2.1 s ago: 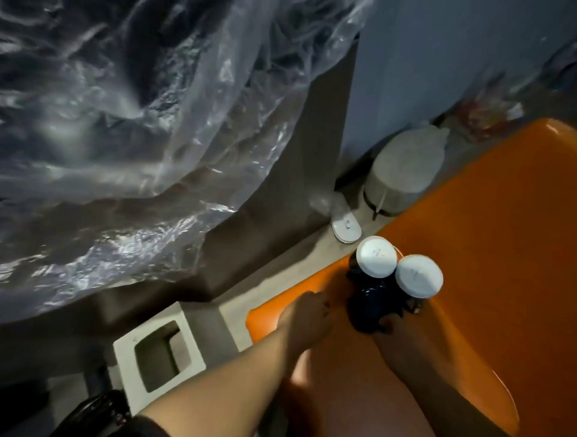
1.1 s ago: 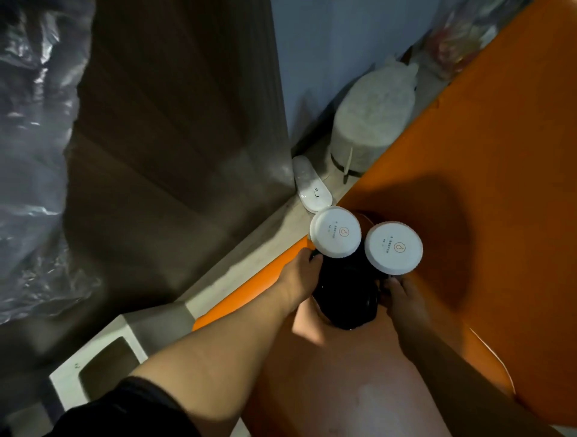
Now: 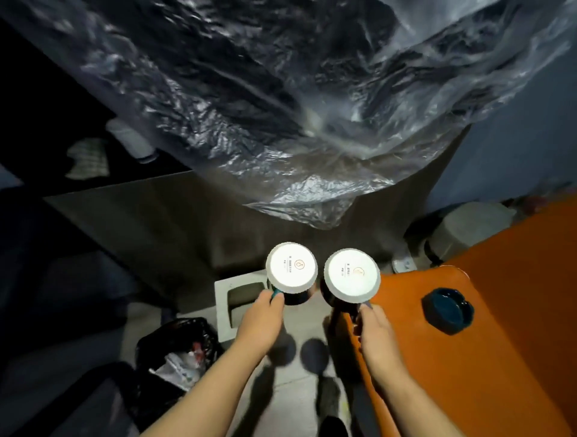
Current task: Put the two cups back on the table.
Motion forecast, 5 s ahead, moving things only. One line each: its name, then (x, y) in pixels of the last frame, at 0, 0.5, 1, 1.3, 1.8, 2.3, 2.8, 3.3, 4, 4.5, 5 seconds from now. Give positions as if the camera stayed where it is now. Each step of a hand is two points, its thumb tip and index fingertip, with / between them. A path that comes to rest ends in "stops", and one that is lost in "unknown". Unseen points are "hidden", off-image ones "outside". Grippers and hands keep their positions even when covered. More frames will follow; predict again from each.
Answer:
dark green cup with white lid: (292, 273) (74, 382) outside hidden hidden hidden hidden outside outside outside outside
brown cup with white lid: (350, 281) (191, 343) outside outside outside outside outside outside outside outside outside
left hand: (277, 289)/(282, 303) (62, 406)/(73, 433) outside outside unknown
right hand: (361, 302)/(349, 308) (223, 346)/(213, 373) outside outside outside outside outside outside outside outside outside

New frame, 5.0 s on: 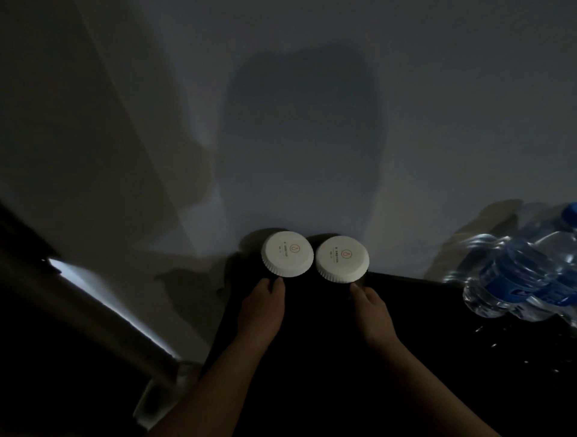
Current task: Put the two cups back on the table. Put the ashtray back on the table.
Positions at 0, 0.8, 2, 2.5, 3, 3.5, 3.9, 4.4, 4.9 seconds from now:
left hand: (276, 276)/(280, 288) (292, 309)/(273, 284) unknown
right hand: (354, 281)/(345, 290) (373, 325)/(374, 320) unknown

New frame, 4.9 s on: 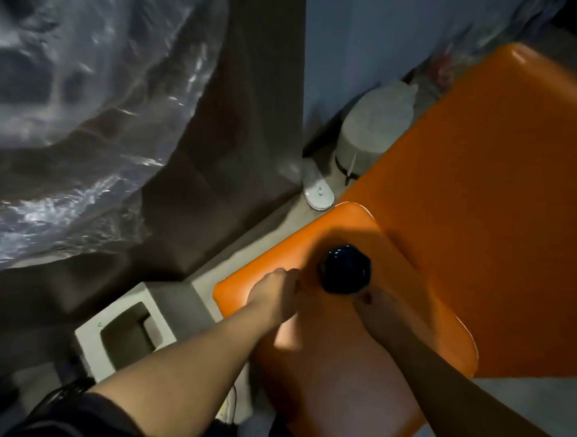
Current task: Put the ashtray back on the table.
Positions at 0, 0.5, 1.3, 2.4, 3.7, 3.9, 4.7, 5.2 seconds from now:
dark teal ashtray: (343, 269) (344, 269) (184, 279) hidden hidden hidden hidden hidden
left hand: (298, 287)/(298, 282) (325, 259)/(321, 255) (141, 281)/(150, 282) unknown
right hand: (357, 295)/(354, 304) (354, 273)/(364, 260) (214, 260)/(209, 248) unknown

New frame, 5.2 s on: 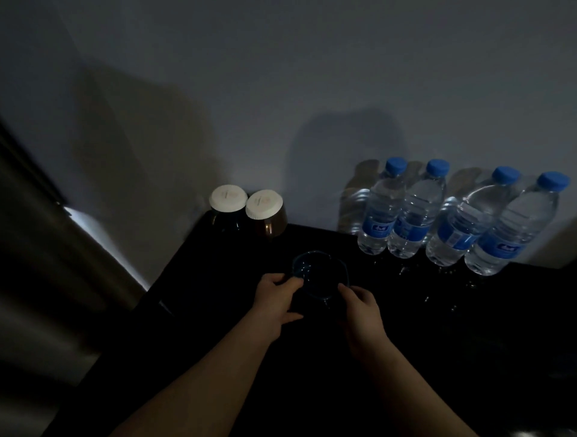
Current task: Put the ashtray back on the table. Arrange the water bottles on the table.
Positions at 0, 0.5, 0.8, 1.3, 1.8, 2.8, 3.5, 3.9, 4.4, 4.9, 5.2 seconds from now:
dark teal ashtray: (318, 279) (313, 240) (312, 235) (318, 229) (320, 225) hidden hidden hidden (324, 208) stops
water bottle with blue cap: (382, 209) (382, 209) (382, 209) (382, 209) (382, 209) (382, 207) (374, 201) (378, 198) (394, 198) (407, 190) (407, 190)
water bottle with blue cap: (417, 212) (417, 212) (417, 212) (417, 212) (417, 212) (417, 212) (402, 213) (406, 209) (414, 207) stops
water bottle with blue cap: (468, 219) (468, 219) (468, 219) (468, 219) (468, 219) (468, 219) (468, 219) (468, 219) (468, 219) (455, 217) (446, 221)
left hand: (303, 276)/(290, 272) (304, 241)/(295, 241) (302, 236)/(294, 238) (307, 234)/(301, 233) (308, 237)/(299, 229) (394, 175)/(387, 154) (388, 172)/(381, 159) (389, 173)/(384, 156) (399, 165)/(400, 145) (432, 159)/(433, 154) (431, 161)/(432, 153)
right hand: (337, 281)/(341, 283) (330, 247)/(337, 249) (329, 242)/(335, 245) (333, 238)/(336, 238) (328, 244)/(335, 238) (422, 190)/(421, 185) (409, 176)/(413, 156) (411, 174)/(413, 157) (468, 157)/(464, 142) (469, 178)/(469, 161) (445, 171)/(467, 165)

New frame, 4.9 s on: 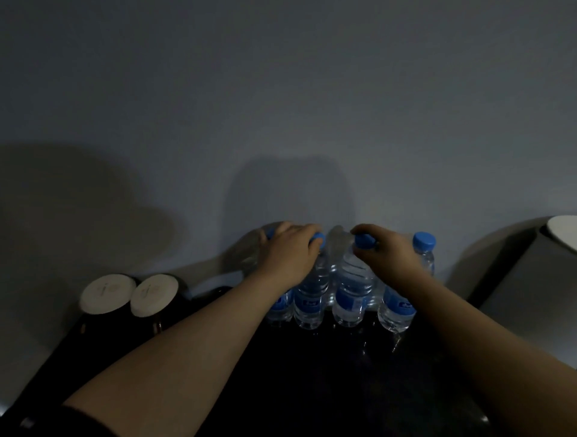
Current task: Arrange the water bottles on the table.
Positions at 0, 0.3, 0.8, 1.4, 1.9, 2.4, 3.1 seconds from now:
water bottle with blue cap: (406, 286) (406, 286) (406, 286) (406, 286) (402, 285) (379, 280) (379, 282)
left hand: (317, 231)/(320, 224) (316, 234)/(318, 223) (319, 243)/(319, 226) (319, 241)/(321, 223) (346, 254)/(362, 221) (340, 252)/(357, 219) (341, 249)/(348, 211)
right hand: (355, 246)/(353, 228) (333, 240)/(354, 231) (340, 239)/(350, 226) (350, 239)/(362, 219) (407, 246)/(406, 227) (383, 241)/(384, 223) (378, 252)/(384, 218)

